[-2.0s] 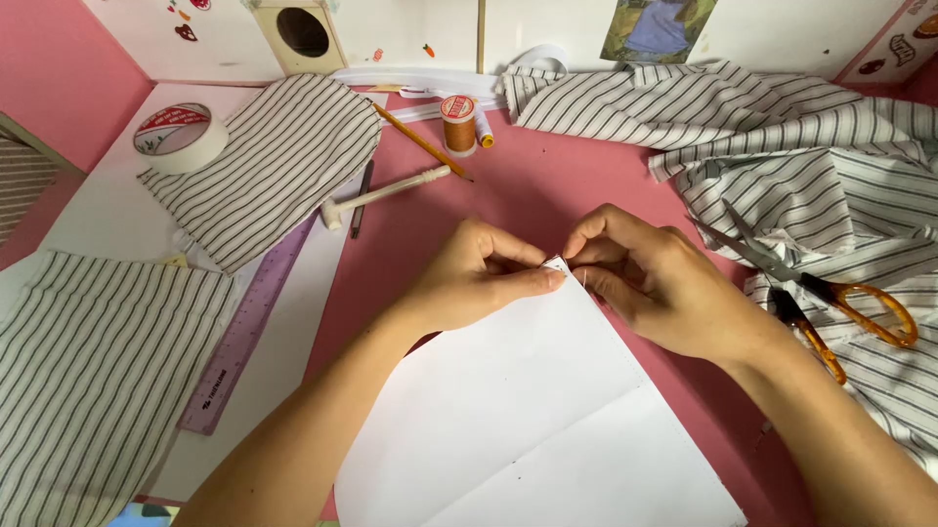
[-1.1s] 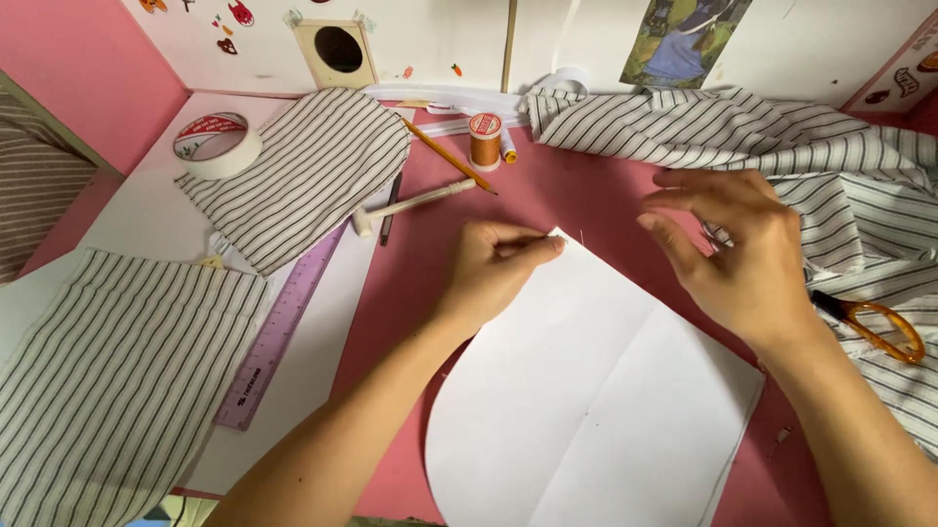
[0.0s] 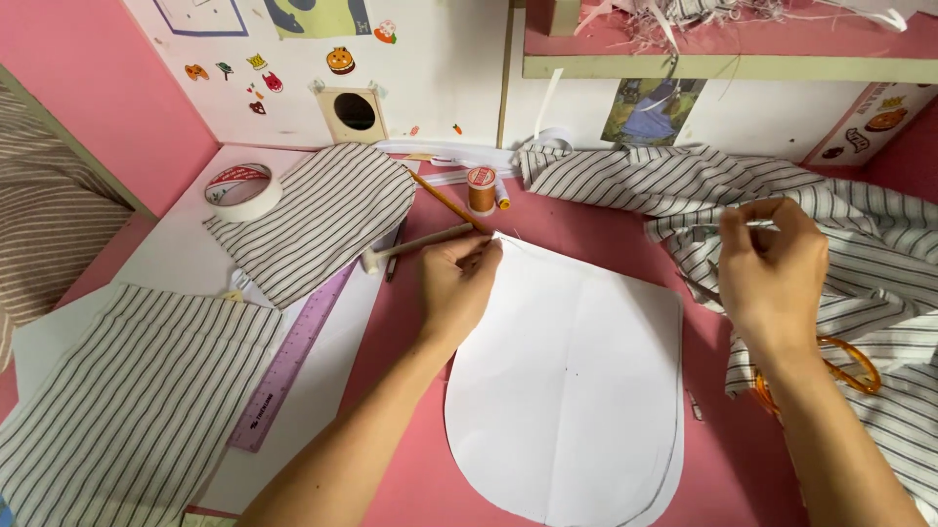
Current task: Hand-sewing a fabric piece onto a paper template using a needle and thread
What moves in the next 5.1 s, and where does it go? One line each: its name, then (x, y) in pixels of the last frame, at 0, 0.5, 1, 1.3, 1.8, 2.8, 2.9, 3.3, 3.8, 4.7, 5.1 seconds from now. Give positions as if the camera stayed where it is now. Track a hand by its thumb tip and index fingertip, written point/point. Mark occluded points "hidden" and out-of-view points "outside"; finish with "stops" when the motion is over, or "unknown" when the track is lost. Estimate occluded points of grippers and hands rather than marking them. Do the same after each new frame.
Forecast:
white paper template with fabric piece: (567, 373) (601, 422) (571, 390) (590, 411) (573, 393) (567, 395) (573, 397) (588, 407) (593, 421) (606, 416) (613, 417)
sewing needle with orange thread: (747, 224) hidden hidden hidden hidden hidden hidden hidden (585, 271) stops
left hand: (498, 244)/(498, 264) (556, 276)/(560, 287) (510, 251)/(487, 285) (544, 271)/(551, 275) (518, 254)/(495, 288) (549, 255)/(492, 290) (542, 264)/(494, 293) (546, 268)/(500, 294) (564, 286)/(553, 261) (566, 290)/(558, 276) (567, 296)/(567, 287)
right hand: (731, 213)/(732, 228) (575, 293)/(567, 291) (857, 174)/(874, 214) (587, 286)/(599, 266) (818, 182)/(816, 208) (549, 430)/(551, 421) (553, 433)/(550, 412) (755, 261)/(678, 241) (587, 285)/(586, 270) (578, 297)/(575, 299) (586, 296)/(583, 302)

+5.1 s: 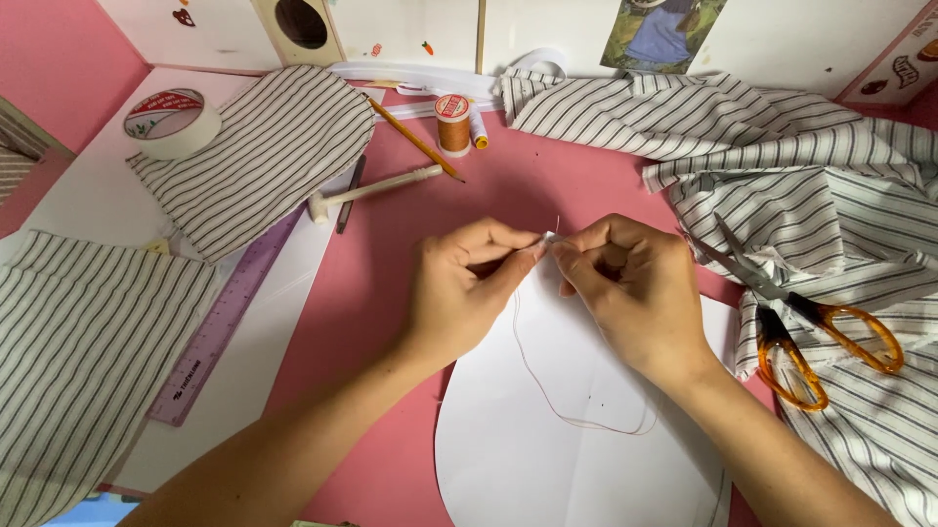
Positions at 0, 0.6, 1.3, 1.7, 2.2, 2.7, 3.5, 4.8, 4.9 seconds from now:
white paper template with fabric piece: (583, 395) (569, 380) (561, 415) (523, 433) (523, 437) (480, 395) (537, 411) (544, 396) (535, 383)
sewing needle with orange thread: (557, 230) (556, 238) (590, 229) (737, 155) hidden hidden hidden hidden hidden
left hand: (539, 253)/(539, 242) (525, 244)/(542, 246) (563, 260)/(567, 248) (545, 273)/(548, 252) (533, 266)/(547, 251) (490, 236)/(497, 220) (537, 240)/(536, 233) (510, 223)/(478, 255) (491, 212)/(459, 244)
right hand: (561, 253)/(558, 260) (566, 247)/(572, 234) (603, 198)/(601, 213) (743, 138)/(760, 171) (537, 276)/(565, 316) (853, 160)/(876, 204) (560, 236)/(548, 223) (694, 194)/(714, 143) (714, 188)/(729, 146)

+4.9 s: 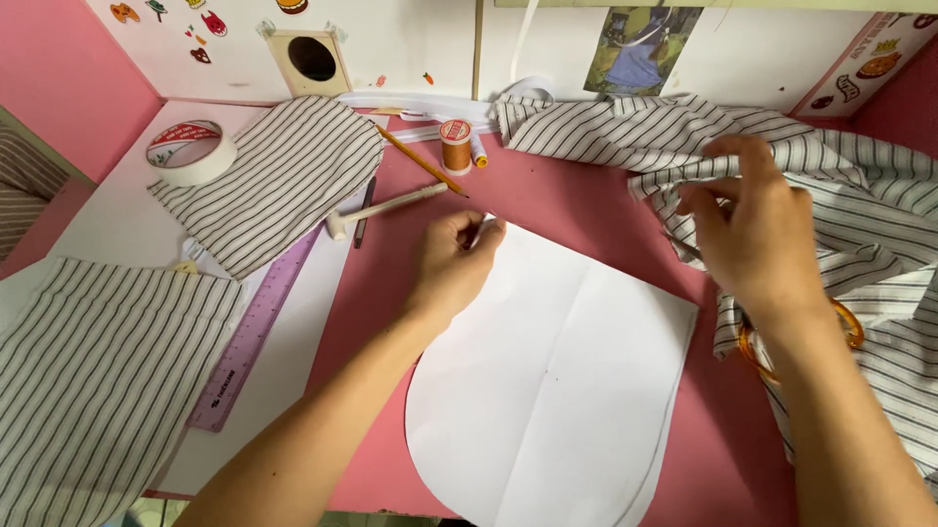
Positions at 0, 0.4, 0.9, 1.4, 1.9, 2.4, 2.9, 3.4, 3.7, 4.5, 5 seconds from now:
white paper template with fabric piece: (547, 375) (545, 369) (573, 379) (593, 369) (595, 369) (602, 372) (571, 346) (563, 340) (569, 349) (566, 351) (571, 359)
sewing needle with orange thread: hidden (771, 168) (567, 236) (550, 222) (552, 222) (566, 257) (559, 235) (599, 227) (594, 243) (591, 251) (589, 255)
left hand: (498, 223)/(471, 252) (495, 219)/(466, 250) (520, 235)/(523, 237) (529, 234)/(534, 231) (533, 232)/(535, 229) (561, 250)/(575, 251) (531, 231)/(540, 237) (555, 256)/(557, 257) (566, 264)/(564, 268) (569, 267)/(567, 273) (569, 268)/(570, 277)
right hand: (693, 194)/(703, 157) (780, 161)/(780, 174) (573, 241)/(574, 249) (562, 239)/(563, 265) (560, 239)/(561, 265) (572, 226)/(562, 261) (589, 240)/(571, 241) (632, 218)/(622, 217) (644, 228)/(600, 230) (642, 234)/(603, 239) (631, 249)/(597, 246)

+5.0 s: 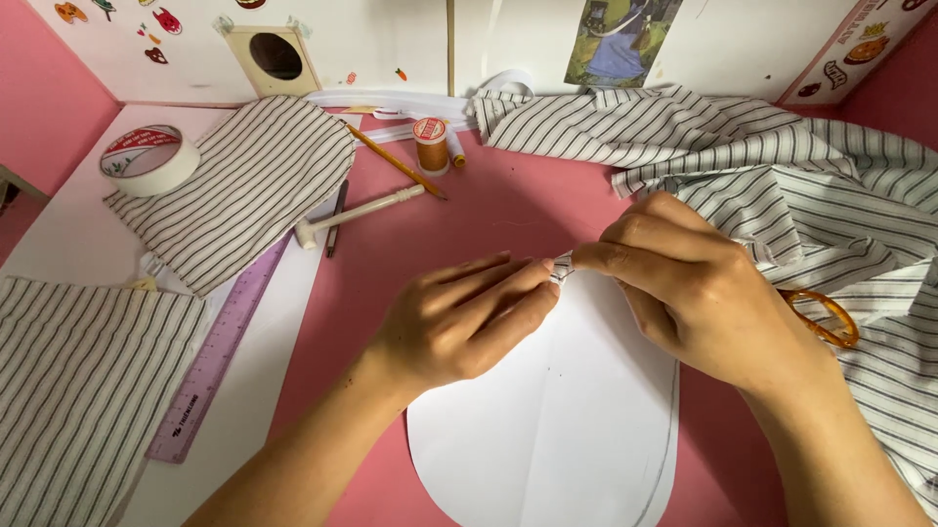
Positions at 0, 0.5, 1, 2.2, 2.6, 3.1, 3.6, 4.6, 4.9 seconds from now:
white paper template with fabric piece: (547, 384) (549, 436) (551, 428) (522, 325) (576, 401) (539, 359) (573, 399) (576, 407) (575, 406)
sewing needle with orange thread: (564, 268) (550, 284) (590, 211) hidden hidden hidden hidden hidden hidden
left hand: (543, 284)/(543, 293) (540, 283)/(546, 274) (526, 263)/(526, 260) (428, 189)/(435, 197) (518, 259)/(531, 248) (465, 214)/(462, 229) (516, 247)/(514, 252) (529, 253)/(522, 242) (522, 247)/(520, 235)
right hand: (609, 261)/(573, 258) (566, 255)/(557, 257) (585, 223)/(586, 200) (668, 176)/(704, 192) (532, 257)/(522, 278) (870, 126)/outside (572, 215)/(565, 217) (573, 287)/(564, 229) (609, 245)/(589, 200)

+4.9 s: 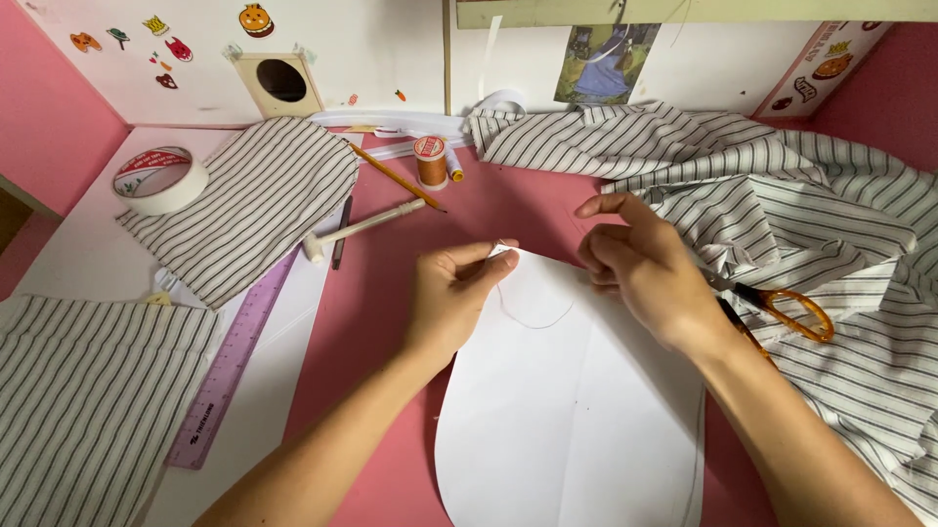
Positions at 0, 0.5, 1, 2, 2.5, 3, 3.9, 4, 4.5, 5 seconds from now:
white paper template with fabric piece: (572, 403) (590, 387) (593, 388) (555, 356) (563, 372) (518, 407) (518, 412) (522, 425) (524, 409) (517, 410)
sewing needle with orange thread: hidden (536, 246) (540, 248) (538, 257) (556, 255) (708, 168) (696, 174) (694, 174) (689, 177) (643, 200)
left hand: (518, 254)/(516, 243) (516, 258)/(520, 248) (514, 257)/(516, 258) (510, 253)/(528, 249) (551, 283)/(559, 275) (512, 264)/(512, 265) (505, 268)/(505, 262) (520, 275)/(519, 269) (508, 254)/(504, 260) (497, 249)/(496, 257)
right hand: (598, 250)/(579, 209) (543, 257)/(539, 258) (545, 259)/(538, 260) (549, 260)/(564, 250) (557, 263)/(553, 251) (718, 168)/(722, 174) (615, 206)/(621, 186) (545, 243)/(542, 233) (683, 184)/(688, 192) (807, 170)/(803, 181)

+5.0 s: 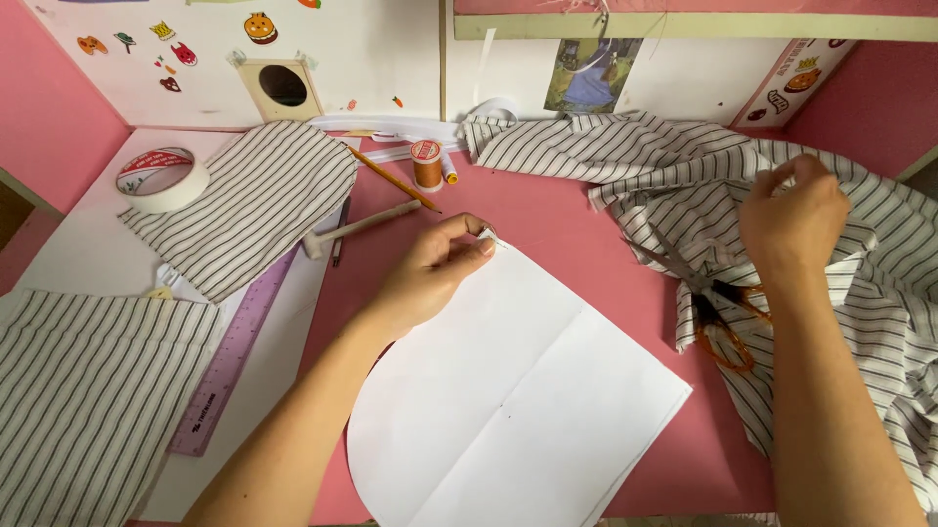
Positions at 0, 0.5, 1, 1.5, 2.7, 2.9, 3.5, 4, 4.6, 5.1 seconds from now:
white paper template with fabric piece: (510, 395) (520, 390) (538, 385) (519, 391) (511, 401) stops
sewing needle with orange thread: (627, 201) (579, 225) (527, 251) (529, 260) (522, 264) (522, 269) (526, 272) (556, 283) stops
orange-handled scissors: (709, 290) (709, 290) (709, 290) (709, 290) (709, 290) (709, 290) (709, 290) (709, 290) (709, 290) (702, 328)
left hand: (491, 243)/(491, 252) (490, 252)/(494, 252) (501, 265)/(504, 236) (520, 258)/(525, 254) (506, 259)/(501, 262) (504, 266)/(502, 269) (508, 262)/(502, 261) (511, 282)/(510, 272) (510, 265)/(501, 272) (506, 262)/(501, 273)
right hand: (779, 174)/(775, 185) (566, 247)/(563, 219) (538, 253)/(528, 251) (539, 269)/(535, 280) (533, 271)/(525, 277) (528, 275)/(526, 280) (537, 273)/(533, 275) (606, 237)/(594, 225) (750, 368)/(749, 278) (734, 367)/(705, 321)

